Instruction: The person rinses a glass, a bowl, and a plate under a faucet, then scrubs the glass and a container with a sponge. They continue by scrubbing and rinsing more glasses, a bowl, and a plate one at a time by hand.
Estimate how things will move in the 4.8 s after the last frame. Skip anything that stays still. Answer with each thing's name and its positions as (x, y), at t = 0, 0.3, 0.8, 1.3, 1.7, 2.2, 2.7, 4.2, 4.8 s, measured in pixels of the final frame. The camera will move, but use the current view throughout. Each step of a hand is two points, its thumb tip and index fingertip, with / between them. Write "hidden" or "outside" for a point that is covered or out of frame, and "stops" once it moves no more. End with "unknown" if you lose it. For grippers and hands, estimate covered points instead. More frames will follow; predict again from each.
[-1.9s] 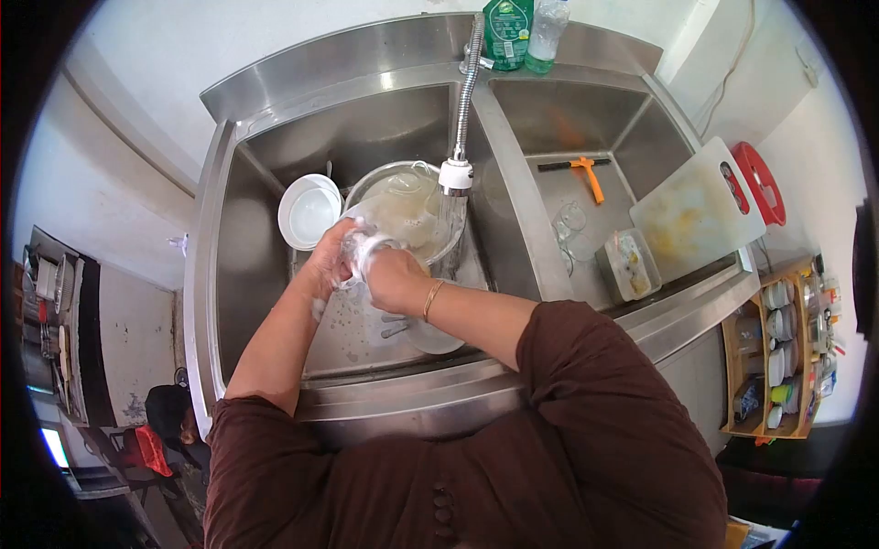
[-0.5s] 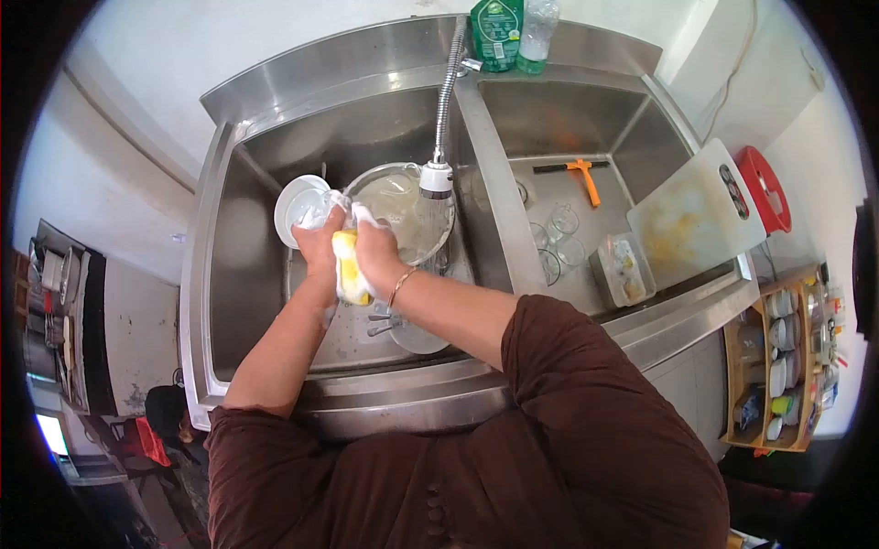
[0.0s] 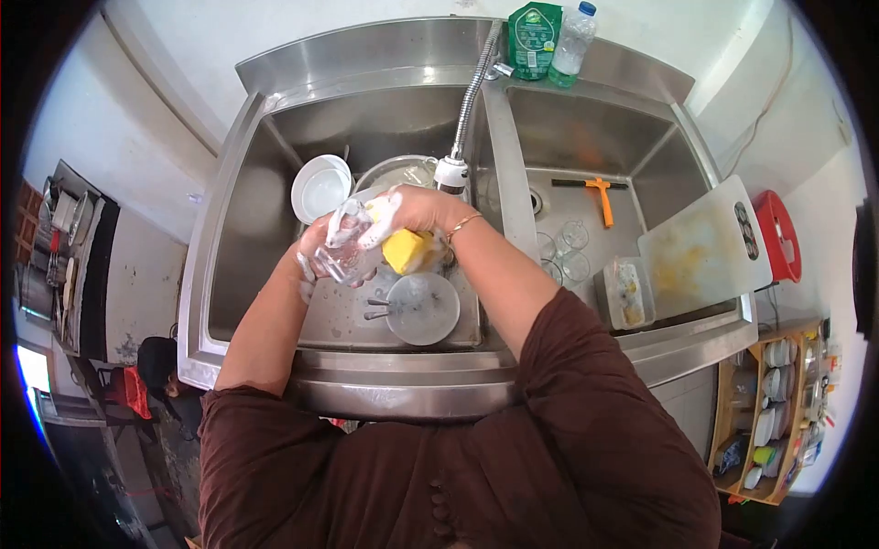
yellow sponge: (402, 250) (484, 244) (606, 201) (576, 231) (574, 241) (568, 233) (574, 212) (323, 209) (366, 153)
clear glass mug: (347, 244) (412, 223) (587, 175) (561, 209) stops
clear glass mug: hidden hidden hidden hidden hidden hidden (431, 219) (331, 194) (332, 213)
left hand: (345, 207)/(380, 226) (386, 177)/(422, 180) (436, 220)/(420, 216) (414, 237)/(403, 225) (429, 221)/(422, 211) (461, 213)/(450, 207) (450, 219)/(440, 199) (334, 181)/(358, 172) (334, 174)/(364, 175)
right hand: (370, 233)/(368, 221) (447, 221)/(437, 202) (595, 171)/(595, 164) (566, 207)/(568, 203) (562, 221)/(563, 216) (558, 211)/(563, 206) (560, 184)/(566, 179) (307, 225)/(324, 178) (344, 139)/(389, 128)

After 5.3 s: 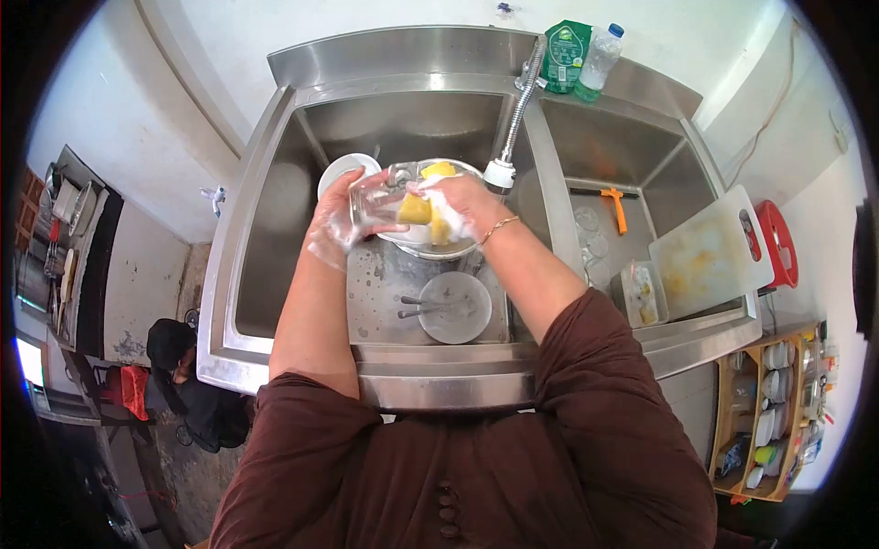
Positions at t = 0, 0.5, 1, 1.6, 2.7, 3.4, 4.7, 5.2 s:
yellow sponge: (427, 203) (372, 240) (384, 214) (383, 257) (380, 194) (418, 153) (662, 237) (614, 288)
clear glass mug: (385, 200) (376, 211) (394, 208) (385, 224) (381, 165) (367, 187) (628, 234) (608, 306)
left hand: (372, 166)/(393, 167) (367, 176)/(377, 180) (386, 175)/(396, 183) (387, 191)/(385, 198) (384, 155)/(398, 157) (382, 156)/(381, 150) (615, 208)/(617, 218) (621, 255)/(605, 262)
right hand: (414, 186)/(412, 184) (368, 230)/(375, 219) (373, 231)/(379, 218) (390, 250)/(389, 241) (373, 190)/(397, 155) (390, 156)/(405, 165) (649, 248)/(648, 234) (619, 296)/(619, 287)

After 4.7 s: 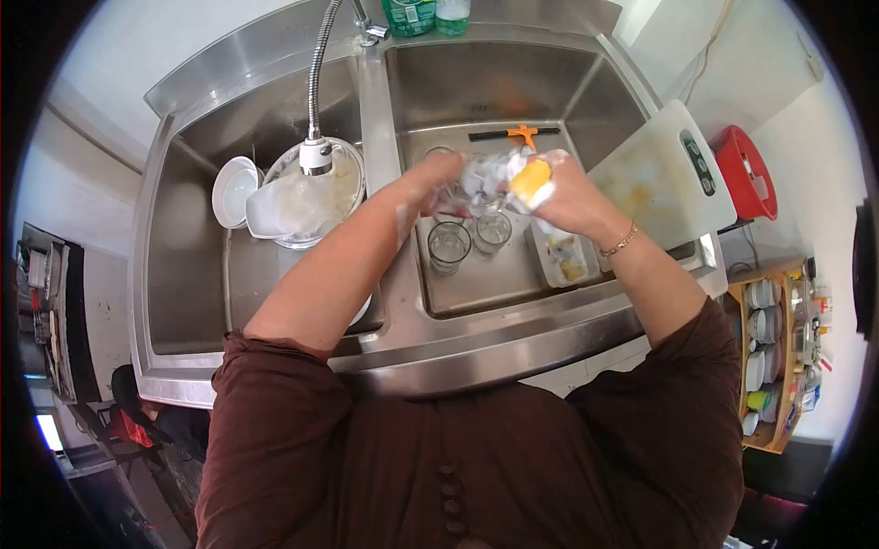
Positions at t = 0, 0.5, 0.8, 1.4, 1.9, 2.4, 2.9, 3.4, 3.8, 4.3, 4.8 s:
yellow sponge: (530, 180) (505, 247) (488, 269) (490, 270) (472, 212) (448, 188) (469, 184) (433, 203) (243, 236) (237, 218) (210, 287)
clear glass mug: (483, 184) (497, 271) (483, 277) (492, 281) (490, 271) stops
clear glass mug: hidden hidden hidden hidden hidden hidden hidden (325, 242) (271, 254) (201, 273) (210, 244)
white plastic container: (284, 209) (284, 209) (284, 209) (284, 209) (284, 209) (284, 209) (278, 191) stops
left hand: (475, 152)/(484, 163) (501, 208)/(487, 217) (498, 196)/(476, 205) (432, 163)/(434, 161) (304, 185)/(282, 158) (297, 151)/(302, 162) (345, 197)/(300, 179) (332, 217)/(326, 210) (270, 193)/(301, 189) (205, 230)/(230, 221) (212, 204)/(221, 210)
right hand: (509, 199)/(509, 179) (511, 257)/(515, 244) (498, 267)/(498, 261) (502, 269)/(501, 262) (461, 240)/(457, 212) (427, 205)/(432, 178) (448, 195)/(454, 170) (411, 210)/(414, 183) (239, 237)/(242, 190) (217, 209)/(221, 209) (209, 267)/(212, 254)

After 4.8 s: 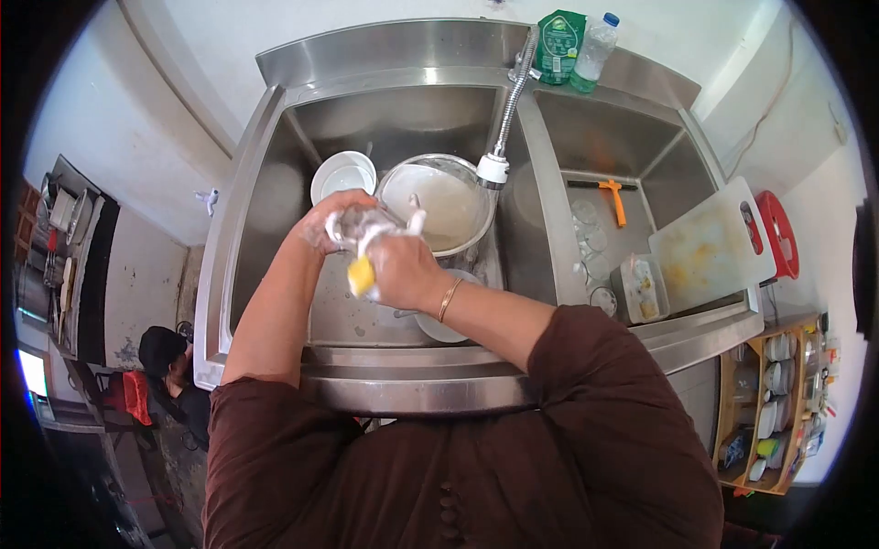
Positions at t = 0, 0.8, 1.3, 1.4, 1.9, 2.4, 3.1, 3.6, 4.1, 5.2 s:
yellow sponge: (361, 274) (392, 258) (385, 260) (399, 241) (387, 223) (428, 231) (378, 267) (654, 193) (617, 207) (614, 200)
clear glass mug: (354, 229) (396, 228) (390, 235) (378, 242) (378, 233) (372, 230) (367, 231) (623, 186) (610, 206) (610, 214)
left hand: (368, 188)/(377, 196) (387, 192)/(404, 201) (392, 203)/(403, 212) (396, 208)/(407, 216) (396, 194)/(414, 201) (385, 195)/(407, 208) (391, 203)/(400, 210) (481, 234)/(471, 247) (468, 265)/(451, 258) (453, 317)/(444, 320)
right hand: (368, 252)/(370, 239) (387, 256)/(395, 245) (391, 254)/(395, 243) (395, 242)/(395, 232) (378, 221)/(398, 190) (404, 204)/(402, 207) (385, 258)/(390, 254) (637, 204)/(642, 182) (612, 196)/(616, 196) (613, 201)/(617, 196)

